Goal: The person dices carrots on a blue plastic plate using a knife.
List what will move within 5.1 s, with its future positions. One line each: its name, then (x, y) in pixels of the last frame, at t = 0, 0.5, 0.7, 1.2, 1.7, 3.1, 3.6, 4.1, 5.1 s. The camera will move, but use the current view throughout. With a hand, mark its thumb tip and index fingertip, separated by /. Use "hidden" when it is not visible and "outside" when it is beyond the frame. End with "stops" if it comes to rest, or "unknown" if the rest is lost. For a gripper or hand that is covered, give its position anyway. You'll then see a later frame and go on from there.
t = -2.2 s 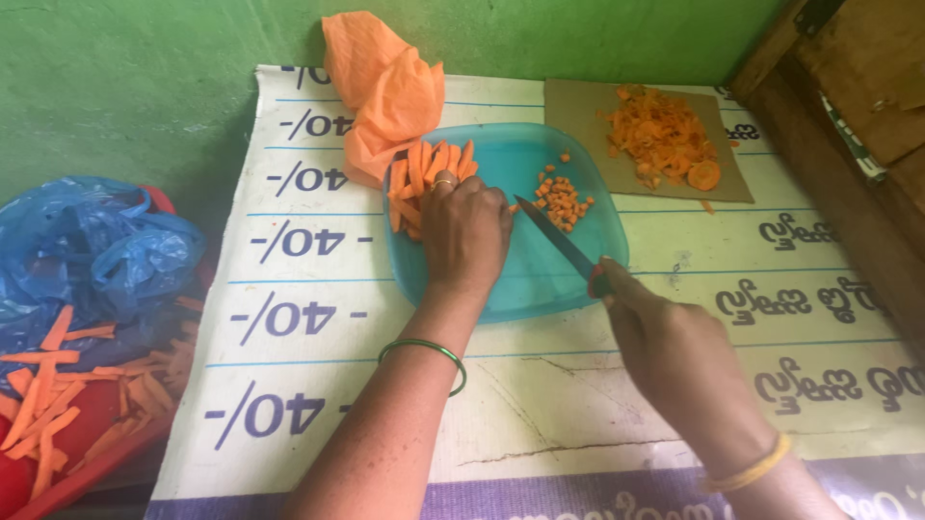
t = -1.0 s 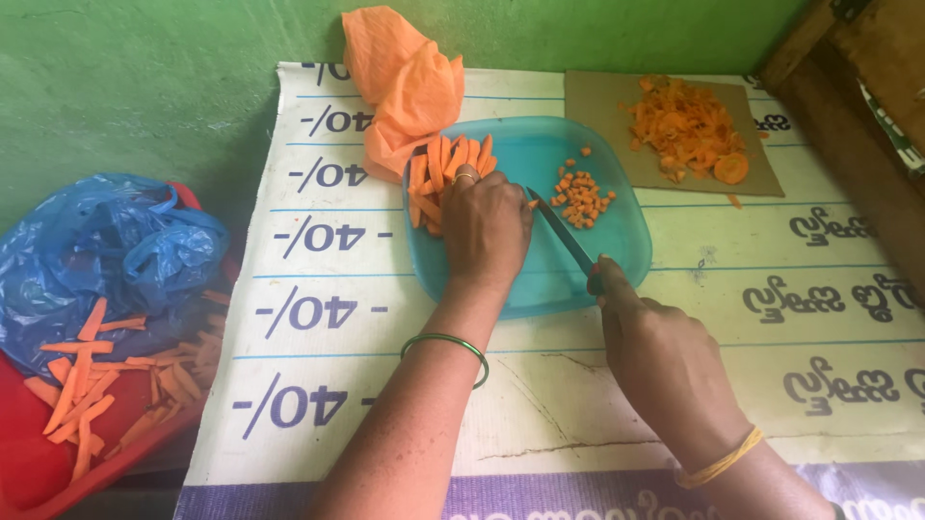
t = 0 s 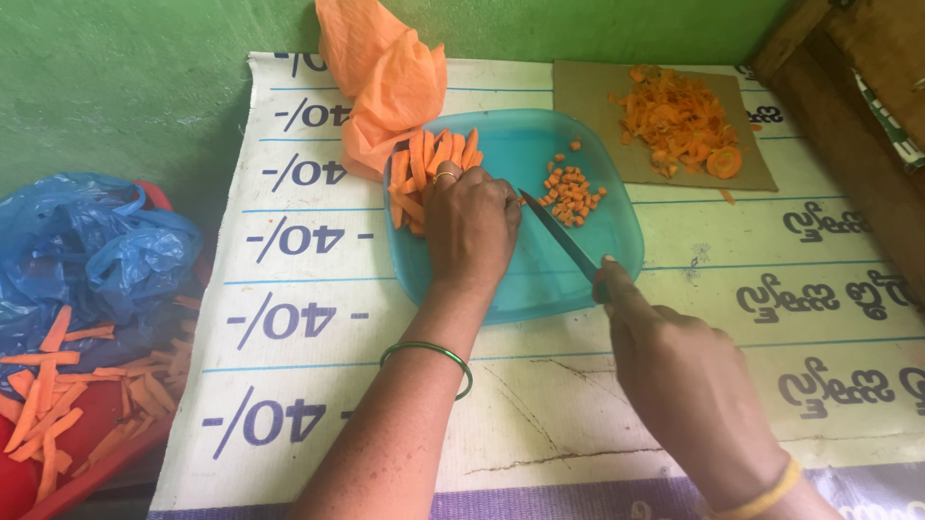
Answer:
kitchen knife: (578, 257) (569, 256) (565, 254) (597, 248) (592, 253) (575, 267) (596, 253) (586, 258) (606, 259)
left hand: (510, 201)/(507, 205) (511, 197)/(507, 202) (512, 198)/(506, 200) (516, 200)/(510, 193) (515, 197)/(511, 199) (520, 203)/(513, 198) (520, 199)/(520, 188) (517, 197)/(512, 197) (520, 200)/(520, 194)
right hand: (614, 316)/(604, 268) (612, 326)/(595, 260) (617, 326)/(594, 258) (635, 301)/(620, 263) (620, 307)/(617, 250) (622, 340)/(603, 265) (622, 305)/(618, 248) (612, 317)/(610, 257) (643, 315)/(642, 263)

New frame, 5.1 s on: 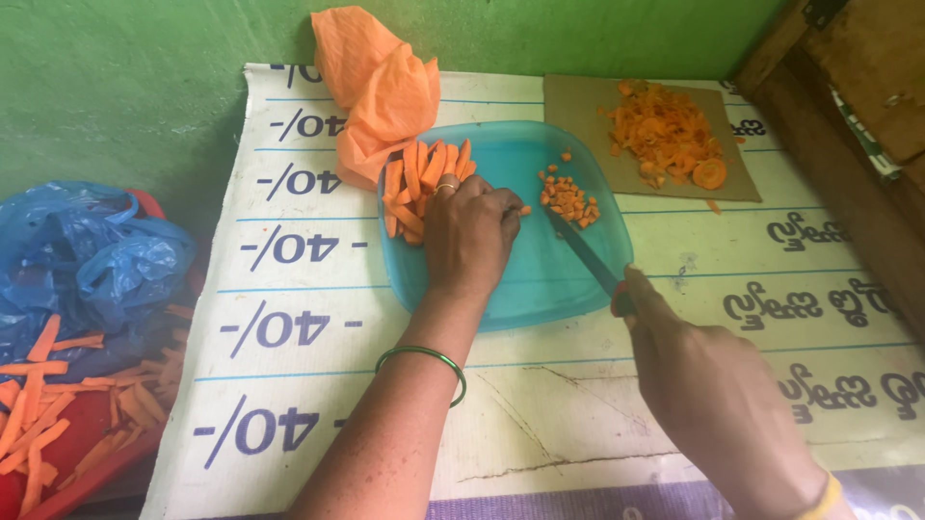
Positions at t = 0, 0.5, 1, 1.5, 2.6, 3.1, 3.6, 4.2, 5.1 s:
kitchen knife: (600, 270) (583, 271) (568, 268) (570, 273) (578, 265) (573, 269) (560, 266) (588, 261) (613, 233)
right hand: (636, 325)/(634, 274) (612, 333)/(610, 267) (601, 328)/(593, 266) (605, 336)/(597, 272) (609, 329)/(604, 261) (603, 332)/(597, 265) (594, 327)/(581, 267) (628, 326)/(617, 271) (644, 286)/(645, 266)

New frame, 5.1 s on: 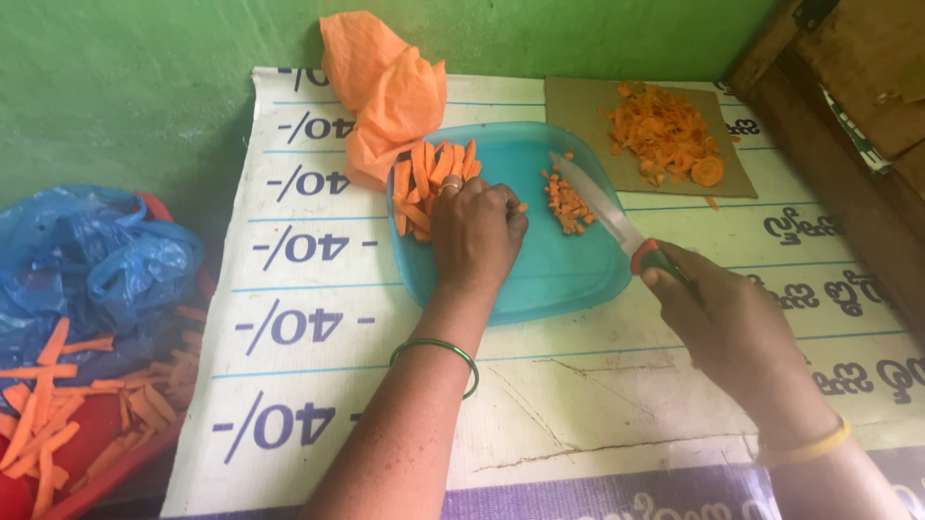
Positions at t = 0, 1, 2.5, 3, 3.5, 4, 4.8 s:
kitchen knife: (622, 227) (574, 230) (555, 244) (559, 255) (574, 239) (561, 249) (563, 240)
left hand: (516, 211)/(511, 208) (509, 200)/(505, 200) (499, 208)/(493, 205) (497, 207)/(495, 208) (511, 202)/(510, 199) stops
right hand: (653, 277)/(652, 258) (608, 264)/(594, 243) (601, 310)/(576, 239) (613, 326)/(583, 253) (629, 290)/(595, 236) (612, 322)/(584, 251) (610, 303)/(585, 241)

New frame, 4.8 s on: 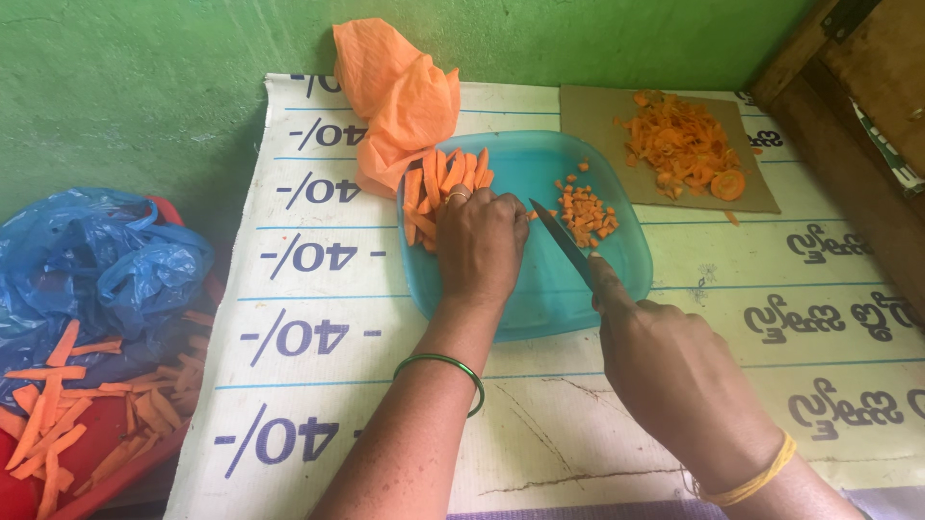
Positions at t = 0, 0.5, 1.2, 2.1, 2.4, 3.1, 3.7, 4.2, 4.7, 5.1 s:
kitchen knife: (577, 256) (561, 259) (570, 258) (556, 275) (571, 264) (549, 271) (574, 296) (638, 427) (664, 479) outside
blue plastic plate: (528, 237) (528, 237) (528, 237) (528, 237) (528, 237) (528, 237) (526, 273) (573, 451) outside outside
left hand: (524, 217)/(515, 217) (525, 219)/(511, 216) (517, 214)/(512, 219) (520, 225)/(512, 218) (519, 223)/(512, 221) (516, 223)/(509, 223) (515, 254)/(518, 251) (529, 389)/(533, 377) (569, 513)/(561, 501) outside/(643, 493)
right hand: (625, 323)/(600, 257) (604, 342)/(582, 259) (606, 325)/(593, 259) (597, 365)/(577, 280) (616, 341)/(597, 259) (587, 352)/(568, 271) (595, 340)/(604, 330) (673, 486)/(668, 481) outside outside

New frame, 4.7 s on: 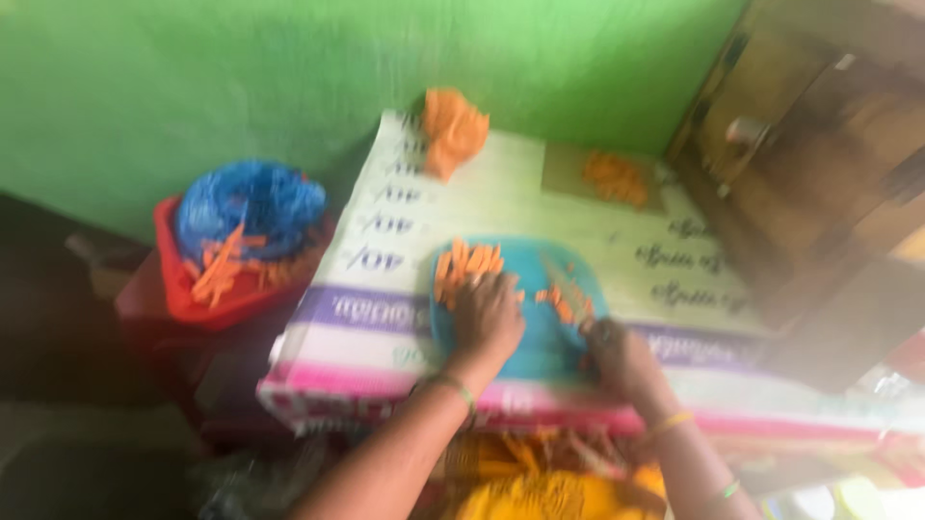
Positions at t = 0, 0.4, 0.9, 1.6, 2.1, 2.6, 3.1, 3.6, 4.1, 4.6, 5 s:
kitchen knife: (578, 305) (588, 307) (614, 317) (598, 377) (604, 356) (602, 363) (607, 362) (602, 370) (598, 377) (591, 361) (592, 355)
blue plastic plate: (520, 309) (520, 340) stops
carrot stick: hidden hidden hidden hidden hidden (496, 284) (527, 309) (528, 308) (527, 308) (542, 300) (542, 291)
left hand: (517, 295)/(513, 289) (558, 297)/(558, 286) (473, 294)/(465, 298) (502, 291)/(492, 296) (500, 303)/(500, 303) (514, 317)/(508, 316) (526, 309)/(520, 302) (529, 313)/(516, 315) (528, 310)/(521, 312) (530, 293)/(528, 296) (523, 285)/(528, 286)
right hand: (583, 325)/(590, 338) (597, 340)/(591, 343) (616, 354)/(605, 356) (633, 418)/(631, 390) (632, 402)/(628, 378) (629, 408)/(629, 384) (637, 411)/(634, 385) (632, 419)/(626, 390) (627, 421)/(619, 394) (618, 400)/(614, 371) (617, 394)/(609, 372)

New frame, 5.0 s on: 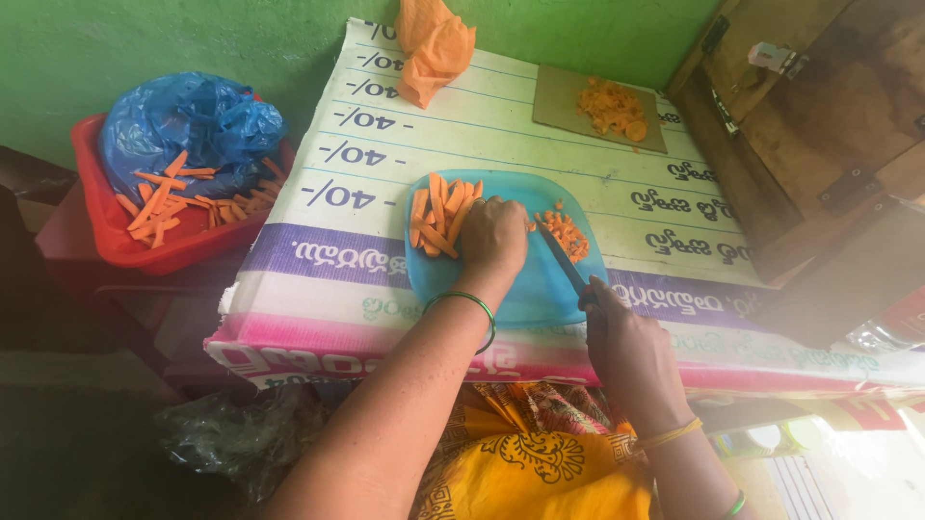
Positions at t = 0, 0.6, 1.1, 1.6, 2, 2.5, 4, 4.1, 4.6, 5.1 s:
right hand: (593, 311)/(587, 294) (587, 301)/(582, 296) (582, 310)/(581, 277) (585, 311)/(583, 285) (589, 304)/(579, 298) (595, 287)/(586, 294) (598, 305)/(590, 295) (595, 304)/(587, 293) (590, 303)/(579, 289) (593, 325)/(588, 301)

